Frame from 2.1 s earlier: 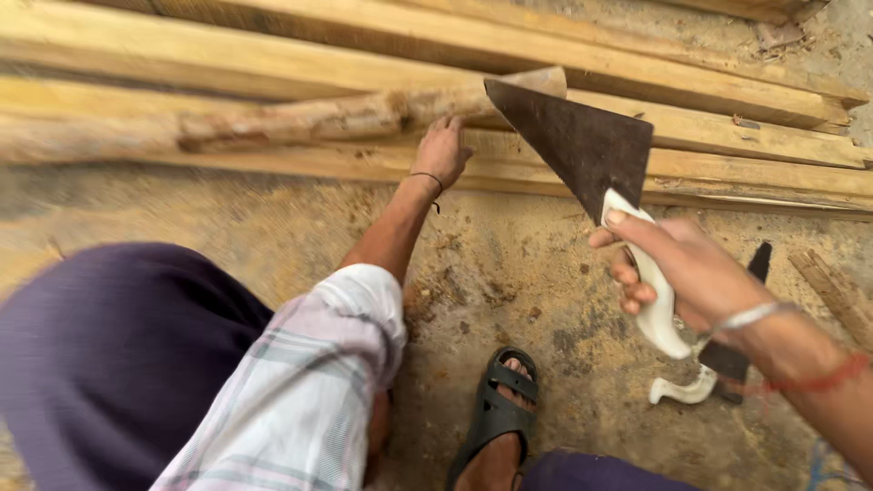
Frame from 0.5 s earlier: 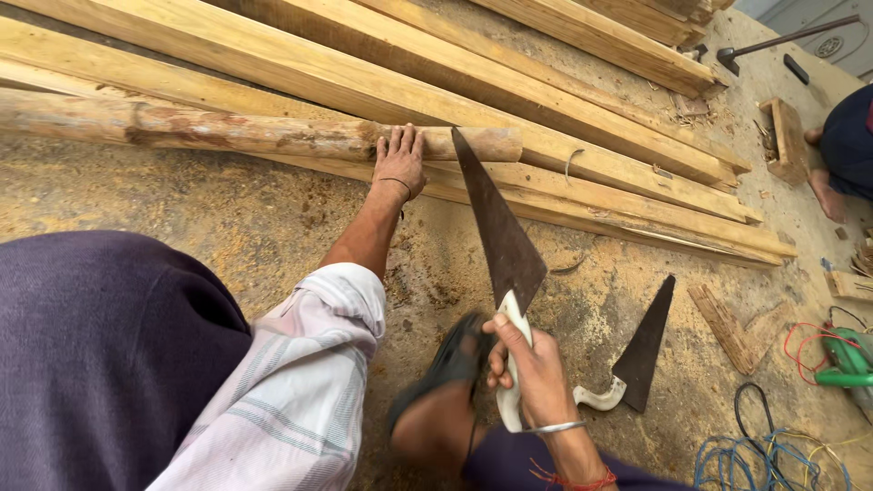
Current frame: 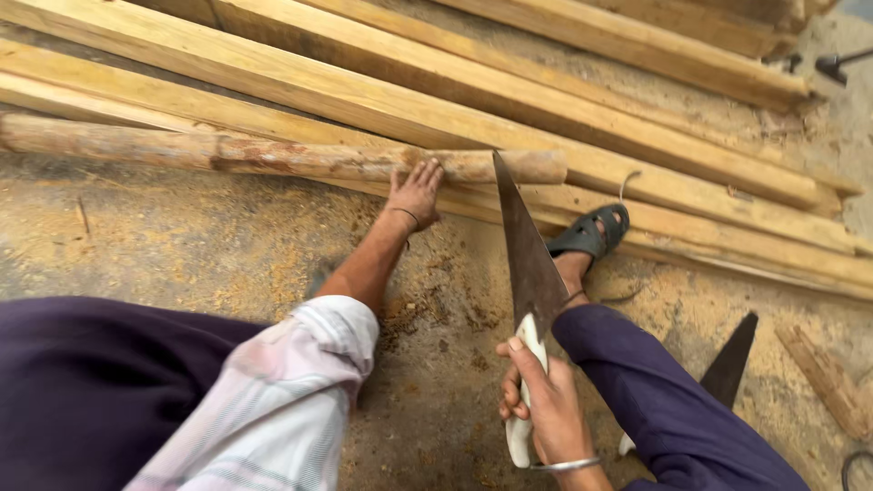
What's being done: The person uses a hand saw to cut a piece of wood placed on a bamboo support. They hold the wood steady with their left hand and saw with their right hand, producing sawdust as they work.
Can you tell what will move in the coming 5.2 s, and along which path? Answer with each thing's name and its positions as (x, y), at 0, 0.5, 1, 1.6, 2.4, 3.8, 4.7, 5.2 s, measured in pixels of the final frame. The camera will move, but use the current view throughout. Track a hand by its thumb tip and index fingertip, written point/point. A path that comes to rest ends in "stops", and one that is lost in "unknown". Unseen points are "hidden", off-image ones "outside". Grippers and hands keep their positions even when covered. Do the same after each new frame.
hand saw with brown blade and white handle: (532, 280) (531, 299) (538, 309) (536, 321) (516, 199) (563, 318) (538, 297) (518, 207)
long round bamboo pole: (280, 155) (328, 165) (317, 166) (325, 167) (315, 167) (322, 169) (347, 175) (345, 177)
left hand: (442, 220)/(440, 167) (467, 199)/(461, 153) (467, 201)/(456, 159) (458, 201)/(452, 157) (483, 177)/(469, 153) (485, 181)/(471, 159) (472, 183)/(465, 166) (468, 186)/(459, 166)
right hand: (516, 346)/(496, 357) (514, 369)/(500, 375) (528, 389)/(519, 396) (529, 393)/(506, 398) (518, 246)/(501, 268) (563, 388)/(551, 409) (531, 360)/(514, 368) (509, 253)/(496, 280)

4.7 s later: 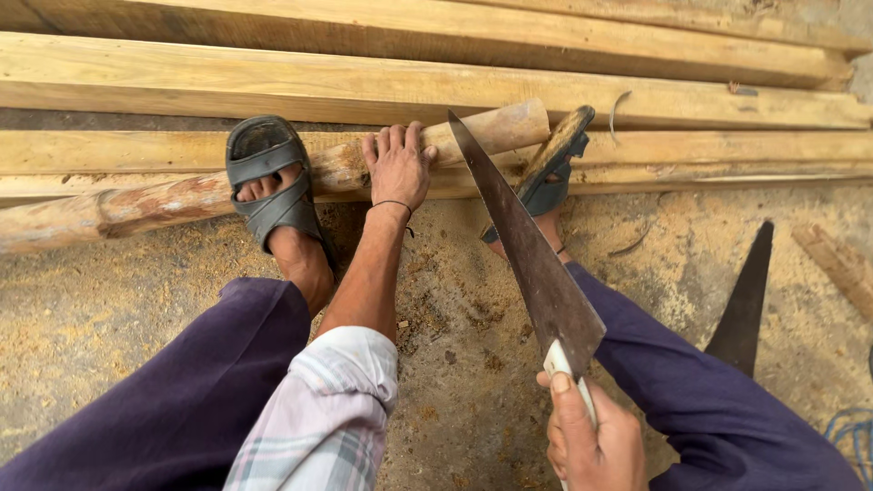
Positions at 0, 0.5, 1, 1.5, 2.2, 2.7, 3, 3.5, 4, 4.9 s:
hand saw with brown blade and white handle: (543, 286) (497, 182) (490, 180) (524, 229) (480, 168) (517, 206) (541, 238) (498, 178) (481, 150) (563, 298)
long round bamboo pole: (280, 180) (278, 182) (266, 184) (259, 182) (251, 178) (247, 182) (239, 182) (247, 180) (240, 180) (278, 181)
left hand: (432, 147)/(418, 127) (428, 152)/(412, 129) (433, 149)/(417, 125) (438, 147)/(419, 123) (441, 139)/(422, 116) (444, 135)/(419, 109) (444, 138)/(423, 113) (441, 132)/(423, 111) (445, 135)/(426, 113) (441, 146)/(423, 123)
right hand: (553, 368)/(533, 372) (499, 243)/(490, 275) (496, 218)/(498, 232) (532, 289)/(523, 311) (484, 206)/(483, 248) (531, 268)/(523, 298) (549, 302)/(544, 332) (515, 248)/(516, 283) (493, 211)/(488, 244) (551, 347)/(542, 367)

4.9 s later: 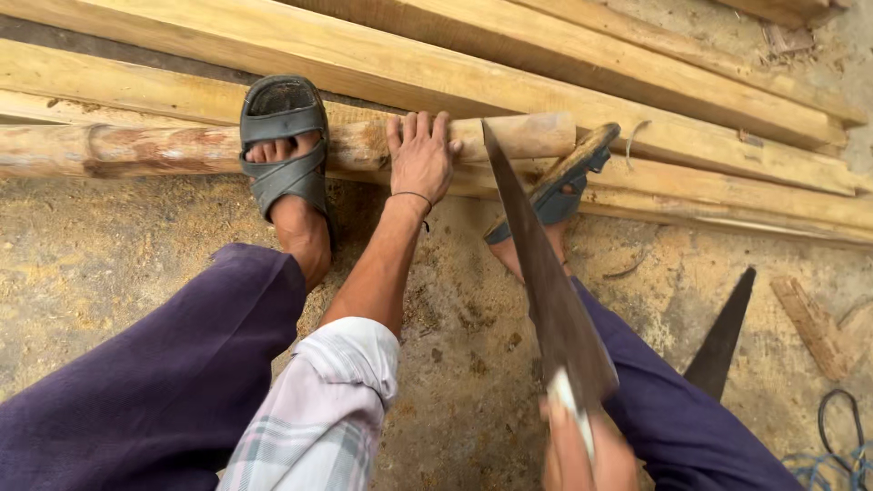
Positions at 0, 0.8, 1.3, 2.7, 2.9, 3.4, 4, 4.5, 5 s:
hand saw with brown blade and white handle: (559, 314) (512, 178) (528, 217) (522, 211) (565, 304) (550, 273) (557, 284) (535, 231) (509, 169)
long round bamboo pole: (284, 147) (269, 144) (264, 140) (249, 141) (251, 145) (254, 142) (250, 143) stops
right hand: (541, 360)/(528, 379) (508, 225)/(500, 265) (526, 281)/(520, 316) (521, 268)/(506, 292) (562, 384)/(546, 409) (556, 366)/(538, 372) (557, 381)/(542, 385) (537, 300)/(529, 335) (504, 224)/(497, 265)

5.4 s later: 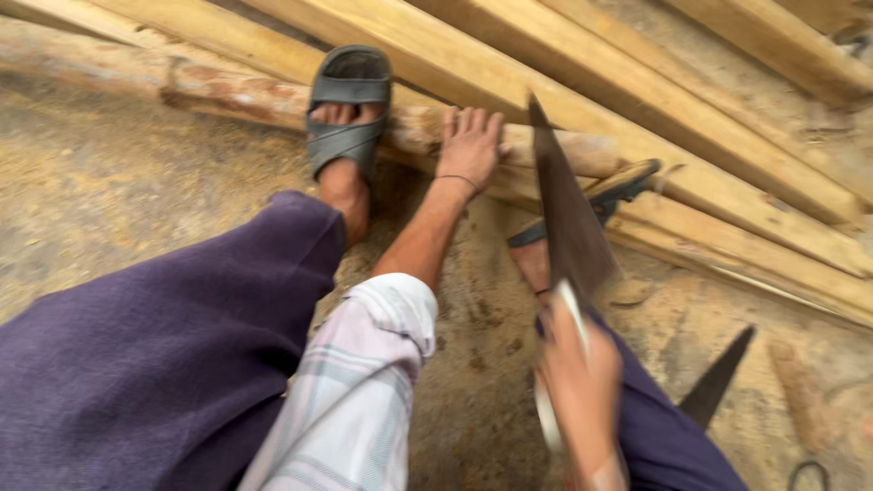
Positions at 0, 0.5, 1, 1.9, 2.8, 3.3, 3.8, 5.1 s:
hand saw with brown blade and white handle: (570, 239) (596, 328) (546, 322) (558, 314) (564, 314) (548, 187) (560, 271) (570, 246)
left hand: (508, 143)/(496, 114) (509, 146)/(499, 115) (502, 144)/(493, 115) (497, 144)/(488, 100) (502, 136)/(488, 102) (501, 131)/(485, 104) (500, 128)/(484, 99) (504, 131)/(481, 105)
right hand: (562, 303)/(552, 344) (583, 400)/(560, 417) (521, 406)/(510, 419) (545, 411)/(526, 399) (551, 415)/(544, 401) (542, 254)/(529, 296) (549, 351)/(532, 368) (561, 320)/(547, 354)

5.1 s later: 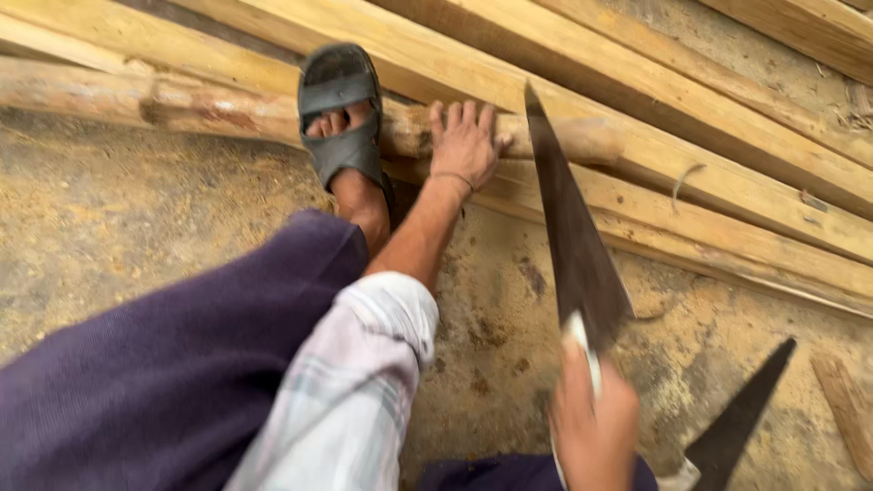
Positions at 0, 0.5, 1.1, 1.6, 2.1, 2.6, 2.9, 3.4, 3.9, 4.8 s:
hand saw with brown blade and white handle: (580, 259) (587, 335) (585, 325) (562, 262) (555, 178) (560, 180) (582, 304) (563, 246) (554, 175) (540, 297)
right hand: (571, 340)/(558, 376) (568, 435)/(562, 418) (573, 445)/(572, 416) (564, 335)/(546, 351) (549, 234)/(539, 264) (552, 247)/(541, 273) (579, 378)/(561, 400) (559, 316)/(552, 328) (546, 248)/(536, 277) (521, 397)/(512, 407)

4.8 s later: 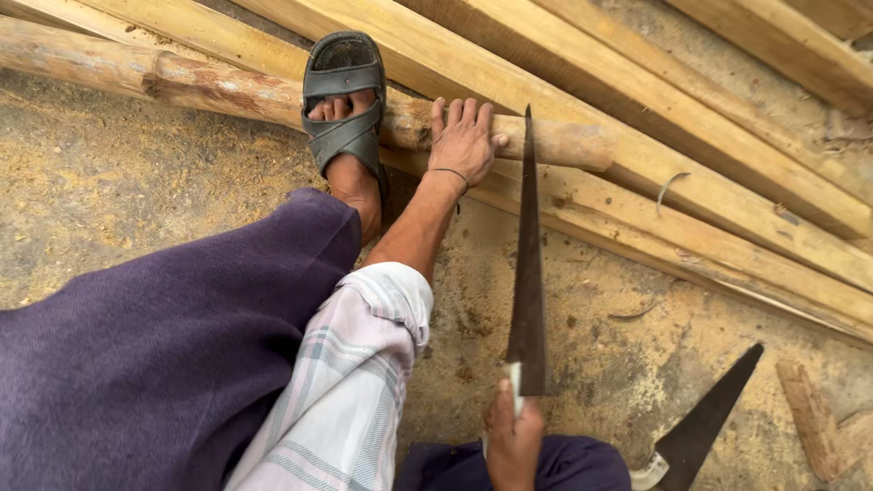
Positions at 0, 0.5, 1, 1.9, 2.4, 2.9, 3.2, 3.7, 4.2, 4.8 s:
hand saw with brown blade and white handle: (527, 293) (553, 241) (577, 313) (545, 166) (531, 303) (535, 311) (535, 316) (544, 308) (554, 276) (549, 274)
long round bamboo pole: (303, 105) (309, 106) (297, 107) (304, 99) (330, 130) (345, 164) (354, 186) stops
right hand: (502, 388)/(493, 398) (541, 330)/(542, 312) (566, 408)/(560, 391) (533, 242)/(520, 256) (531, 398)/(502, 400) (613, 423)/(533, 370) (565, 416)/(531, 367) (533, 437)/(536, 375) (707, 481)/(617, 392) outside/(710, 434)

